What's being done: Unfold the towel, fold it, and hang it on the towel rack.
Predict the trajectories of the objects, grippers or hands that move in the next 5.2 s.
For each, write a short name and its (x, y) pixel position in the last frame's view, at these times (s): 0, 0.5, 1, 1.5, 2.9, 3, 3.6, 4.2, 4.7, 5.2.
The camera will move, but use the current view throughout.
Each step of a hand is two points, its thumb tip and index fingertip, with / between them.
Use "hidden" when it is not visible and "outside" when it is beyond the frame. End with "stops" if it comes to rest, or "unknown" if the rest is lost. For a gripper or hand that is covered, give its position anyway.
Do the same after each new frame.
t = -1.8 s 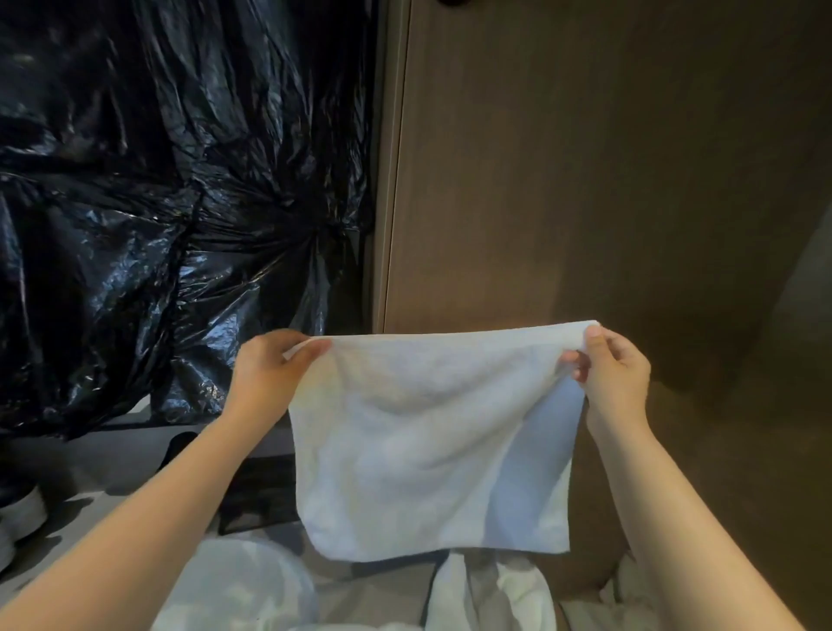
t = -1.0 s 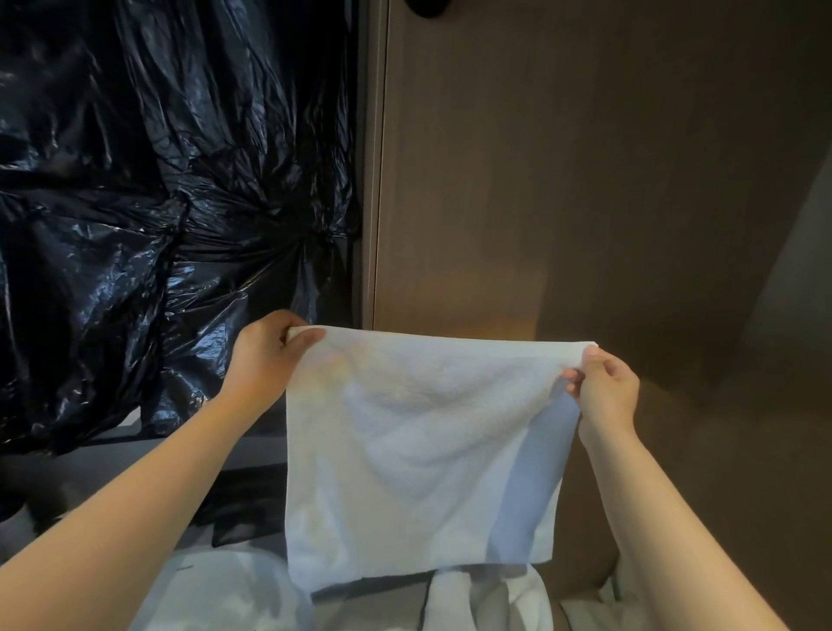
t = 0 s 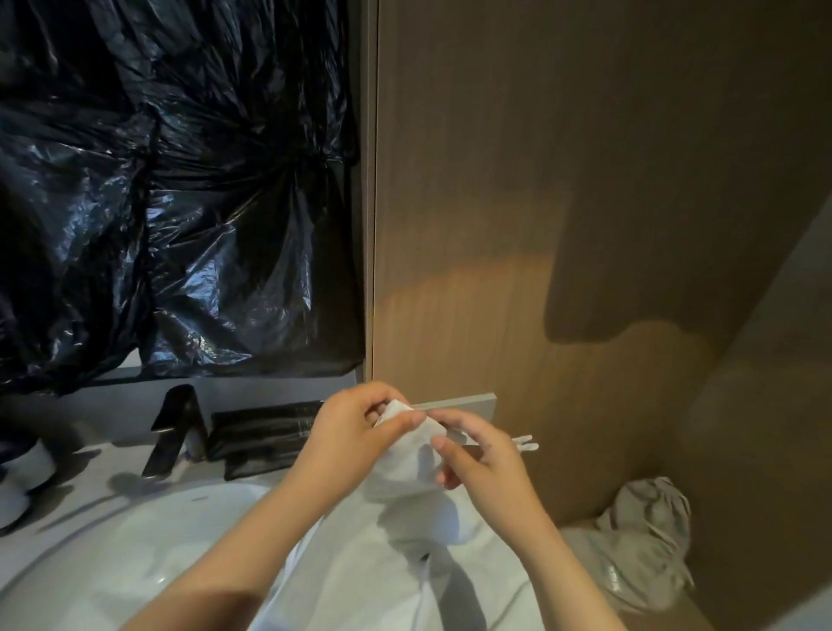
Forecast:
white towel: (397, 501) (389, 533) (388, 544) (385, 543) (439, 445) (442, 441) (472, 407) (469, 357) (459, 393) (438, 488)
left hand: (420, 416)/(410, 420) (383, 479)/(386, 473) (394, 482)/(391, 479) (397, 483)/(400, 485) (311, 442)/(306, 452) (312, 439)/(308, 452) (313, 336)/(309, 348) (320, 222)/(312, 216) (305, 236)/(298, 233) (330, 353)/(325, 356)
right hand: (435, 435)/(425, 415) (435, 453)/(426, 461) (422, 453)/(410, 454) (423, 451)/(408, 451) (527, 317)/(510, 331) (535, 314)/(517, 328) (613, 263)/(592, 276) (679, 217)/(656, 220) (661, 239)/(637, 257) (591, 375)/(581, 384)

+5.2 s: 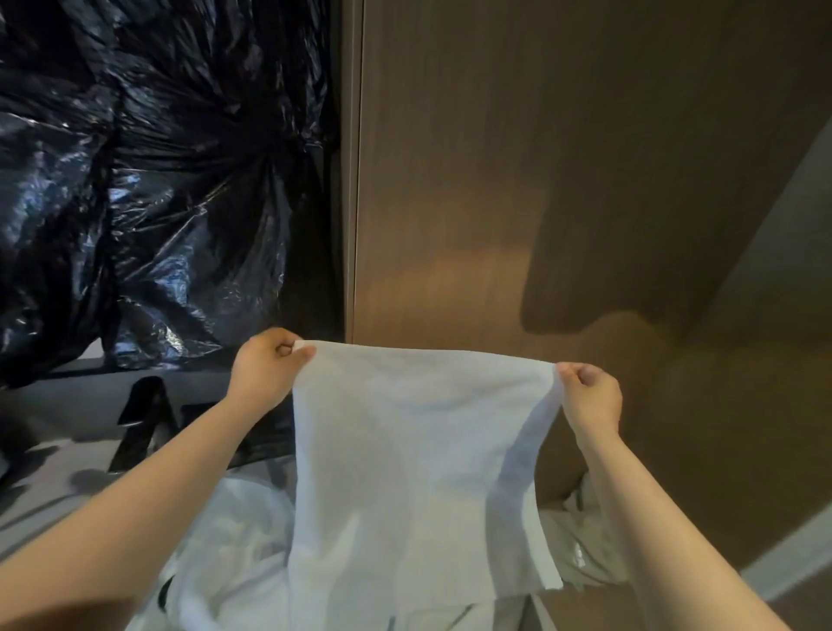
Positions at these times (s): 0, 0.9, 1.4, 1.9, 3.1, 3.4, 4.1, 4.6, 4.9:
white towel: (419, 475) (405, 500) (391, 520) (398, 527) (390, 535) (390, 537) (376, 469) (390, 397) (360, 410)
left hand: (309, 343)/(305, 346) (358, 391)/(358, 405) (377, 406)/(383, 414) (377, 424)/(391, 425) (389, 435)/(392, 407) (379, 427)/(385, 402) (308, 328)/(313, 298) (293, 260)/(294, 226) (335, 262)/(340, 225)
right hand: (564, 364)/(555, 372) (496, 390)/(480, 379) (439, 402)/(419, 396) (412, 418)/(406, 410) (400, 408)/(402, 419) (393, 412)/(399, 423) (467, 354)/(477, 366) (475, 265)/(471, 242) (443, 316)/(441, 296)

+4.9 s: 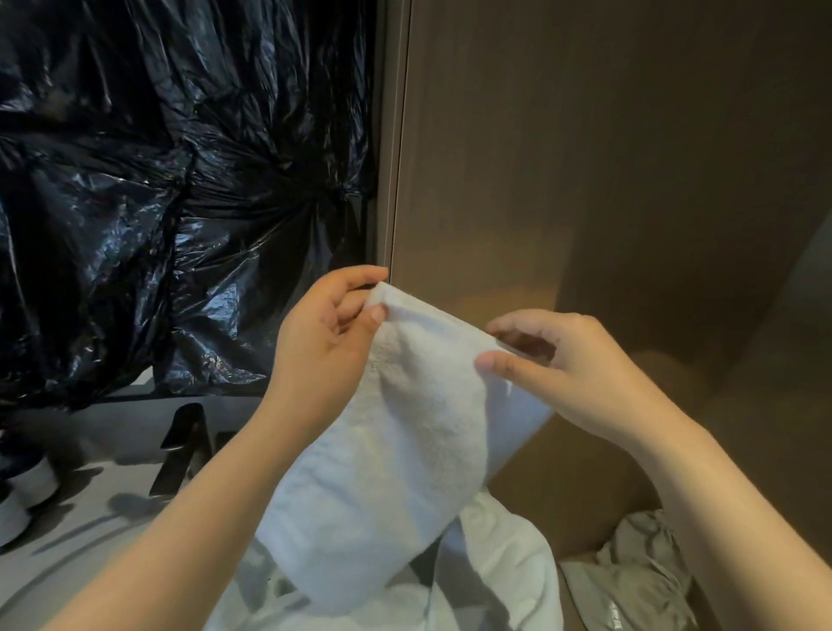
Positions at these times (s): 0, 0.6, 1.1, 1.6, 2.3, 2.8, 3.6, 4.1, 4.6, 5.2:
white towel: (397, 442) (403, 489) (391, 500) outside outside outside outside outside outside outside
left hand: (377, 304)/(383, 271) (352, 358)/(355, 347) (342, 446)/(341, 465) (403, 532)/(376, 550) (469, 601)/(454, 606) (469, 603)/(446, 589) outside outside outside outside
right hand: (476, 355)/(473, 336) (397, 348)/(408, 365) (438, 352)/(444, 379) (527, 521)/(541, 567) outside outside outside/(377, 606) (356, 607)/(361, 607) (360, 597)/(363, 603) (348, 609)/(348, 621)

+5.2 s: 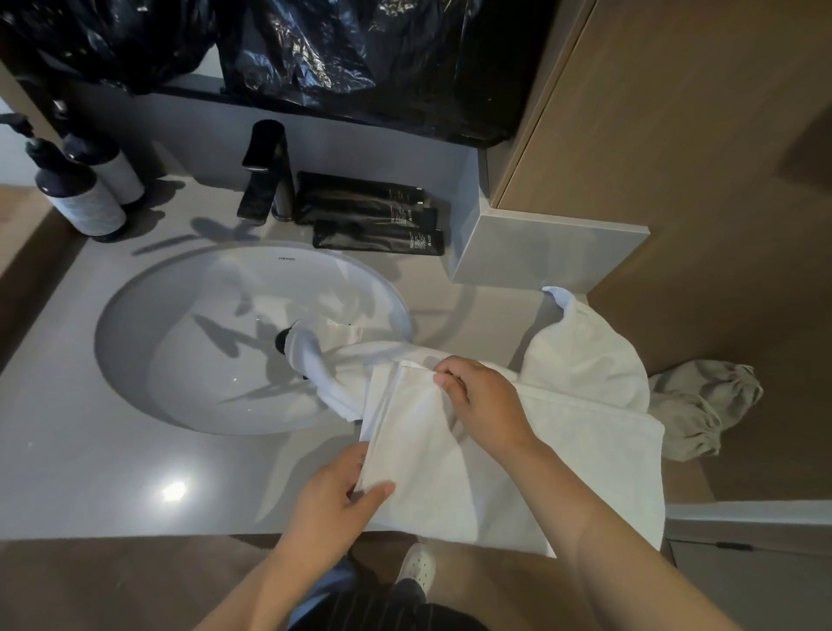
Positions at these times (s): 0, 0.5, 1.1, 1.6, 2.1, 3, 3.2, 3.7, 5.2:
white towel: (501, 462) (503, 467) (511, 467) (509, 464) (508, 460) (506, 466) (509, 466) (529, 464) (469, 414)
left hand: (390, 483)/(388, 456) (392, 465)/(368, 494) (382, 448)/(374, 454) (380, 417)/(370, 427) (466, 439)/(469, 393) (557, 452)/(559, 411) (556, 458)/(558, 412) (558, 458)/(556, 412) (462, 340)/(471, 340)
right hand: (442, 372)/(439, 380) (435, 375)/(434, 385) (454, 407)/(451, 384) (473, 458)/(487, 407) (504, 444)/(531, 399) (639, 479)/(637, 492) (633, 461)/(640, 490) (676, 458)/(658, 480) (563, 296)/(557, 301)

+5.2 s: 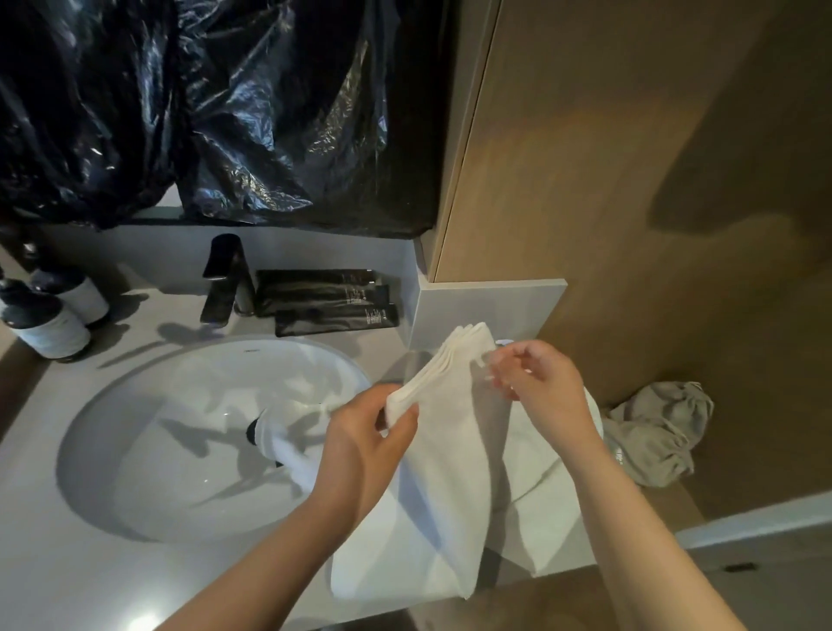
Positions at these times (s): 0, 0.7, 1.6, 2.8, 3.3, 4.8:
white towel: (429, 475) (428, 460) (660, 259) hidden hidden hidden
left hand: (412, 407)/(418, 406) (398, 393)/(397, 391) outside/(613, 55) unknown
right hand: (495, 353)/(490, 358) (479, 352)/(470, 350) outside unknown

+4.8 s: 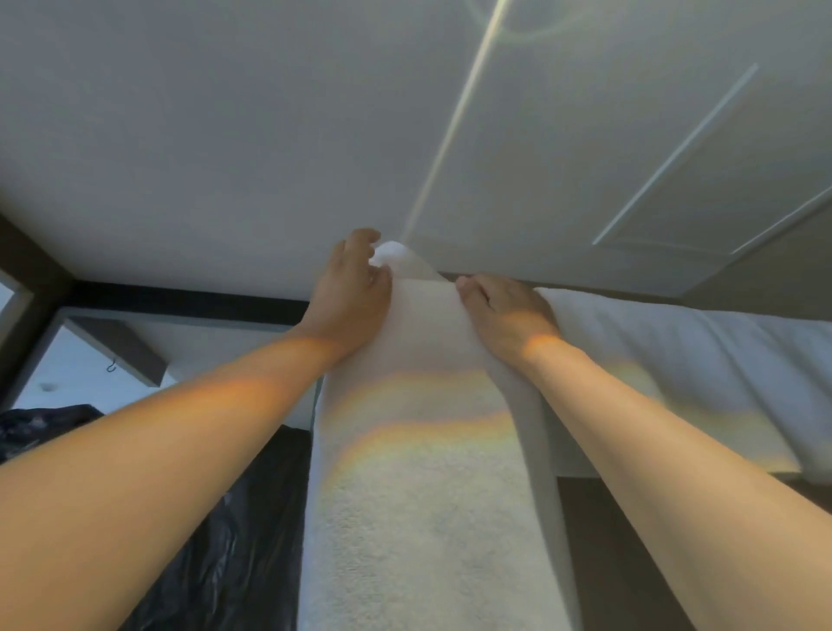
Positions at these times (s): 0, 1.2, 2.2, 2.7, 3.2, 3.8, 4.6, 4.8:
white towel: (429, 455) (433, 474) (474, 435) (456, 434) (465, 407) (465, 388) (457, 386) (461, 370)
left hand: (379, 267)/(376, 231) (386, 271)/(361, 308) (396, 259)/(343, 260) (386, 295)/(343, 274) (380, 272)/(361, 253) (411, 256)/(380, 290) (422, 336)/(394, 288) (426, 315)/(396, 277)
right hand: (465, 278)/(467, 296) (522, 323)/(517, 355) (502, 275)/(513, 291) (498, 293)/(515, 292) (512, 305)/(536, 271) (459, 290)/(490, 299) (513, 333)/(524, 357) (550, 296)/(553, 328)

